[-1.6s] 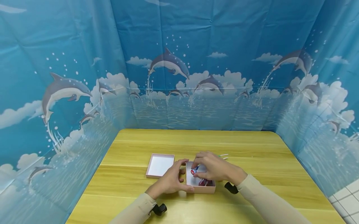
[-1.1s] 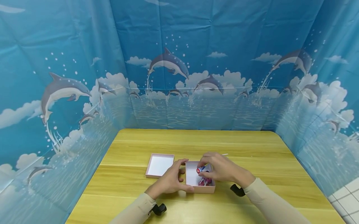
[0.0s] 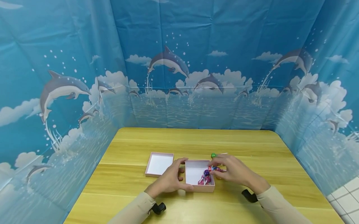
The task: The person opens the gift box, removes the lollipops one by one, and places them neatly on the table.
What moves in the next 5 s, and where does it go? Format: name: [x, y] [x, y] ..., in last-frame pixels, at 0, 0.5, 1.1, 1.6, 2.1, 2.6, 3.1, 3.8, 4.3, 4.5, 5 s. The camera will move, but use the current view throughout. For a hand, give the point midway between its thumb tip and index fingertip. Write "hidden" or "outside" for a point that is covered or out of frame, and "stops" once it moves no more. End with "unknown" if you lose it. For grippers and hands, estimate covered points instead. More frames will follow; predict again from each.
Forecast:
red and blue lollipop: [211, 169] [219, 167] [224, 164] [227, 161] [230, 158] [232, 156] stops
right hand: [215, 170] [222, 168] [227, 165] [230, 162] [232, 159] [235, 157] [236, 156] [236, 155] [236, 155] [236, 155] [238, 153]

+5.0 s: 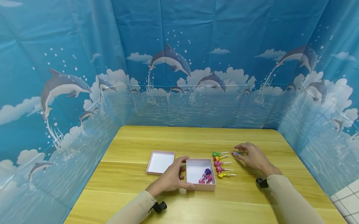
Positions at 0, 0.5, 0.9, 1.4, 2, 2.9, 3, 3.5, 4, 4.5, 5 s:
pink lollipop: [201, 180] [201, 180] [201, 180] [201, 180] [201, 180] [195, 174] [194, 173] [194, 170] [195, 170] [195, 165] [198, 161]
right hand: [240, 152] [234, 151] [224, 155] [212, 164] [207, 178] [201, 175] [199, 175] [198, 174] [199, 171] [200, 165] [203, 162]

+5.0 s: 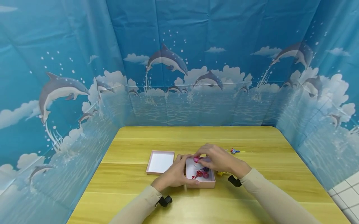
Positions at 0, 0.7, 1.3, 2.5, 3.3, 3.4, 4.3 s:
pink lollipop: [197, 159] [206, 157] [215, 156] [230, 156] [236, 156] stops
right hand: [202, 160] [210, 158] [219, 157] [234, 156] [240, 156] stops

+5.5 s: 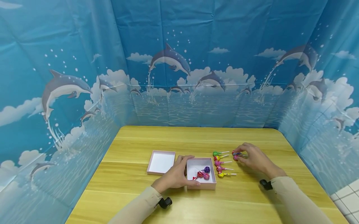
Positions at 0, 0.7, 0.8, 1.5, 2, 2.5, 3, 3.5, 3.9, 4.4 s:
red lollipop: [200, 175] [200, 175] [200, 175] [200, 175] [200, 175] [199, 173] [200, 171] [200, 171] [200, 169] [201, 167]
right hand: [240, 156] [226, 157] [224, 158] [206, 166] [204, 175] [204, 176] [204, 176] [205, 175] [206, 172] [205, 168]

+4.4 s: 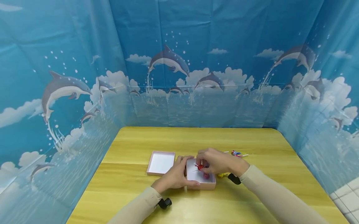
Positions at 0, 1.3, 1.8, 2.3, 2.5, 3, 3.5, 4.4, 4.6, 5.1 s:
red lollipop: [200, 167] [206, 162] [210, 160] [217, 158] [222, 158] [230, 158] [237, 160] [239, 162] stops
right hand: [205, 169] [211, 163] [213, 160] [220, 160] [224, 160] [231, 159] [239, 160] [243, 163] stops

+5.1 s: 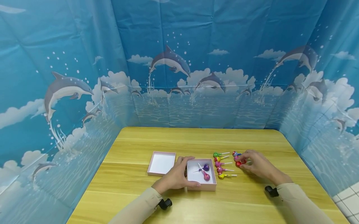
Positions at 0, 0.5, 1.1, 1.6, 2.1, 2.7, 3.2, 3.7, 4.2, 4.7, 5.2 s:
pink lollipop: [206, 177] [206, 177] [206, 177] [206, 177] [206, 177] [205, 176] [203, 178] [200, 177] [198, 174] [197, 172] [199, 170]
right hand: [243, 164] [243, 163] [239, 160] [223, 162] [208, 170] [209, 178] [208, 181] [205, 178] [202, 176] [201, 175] [202, 172]

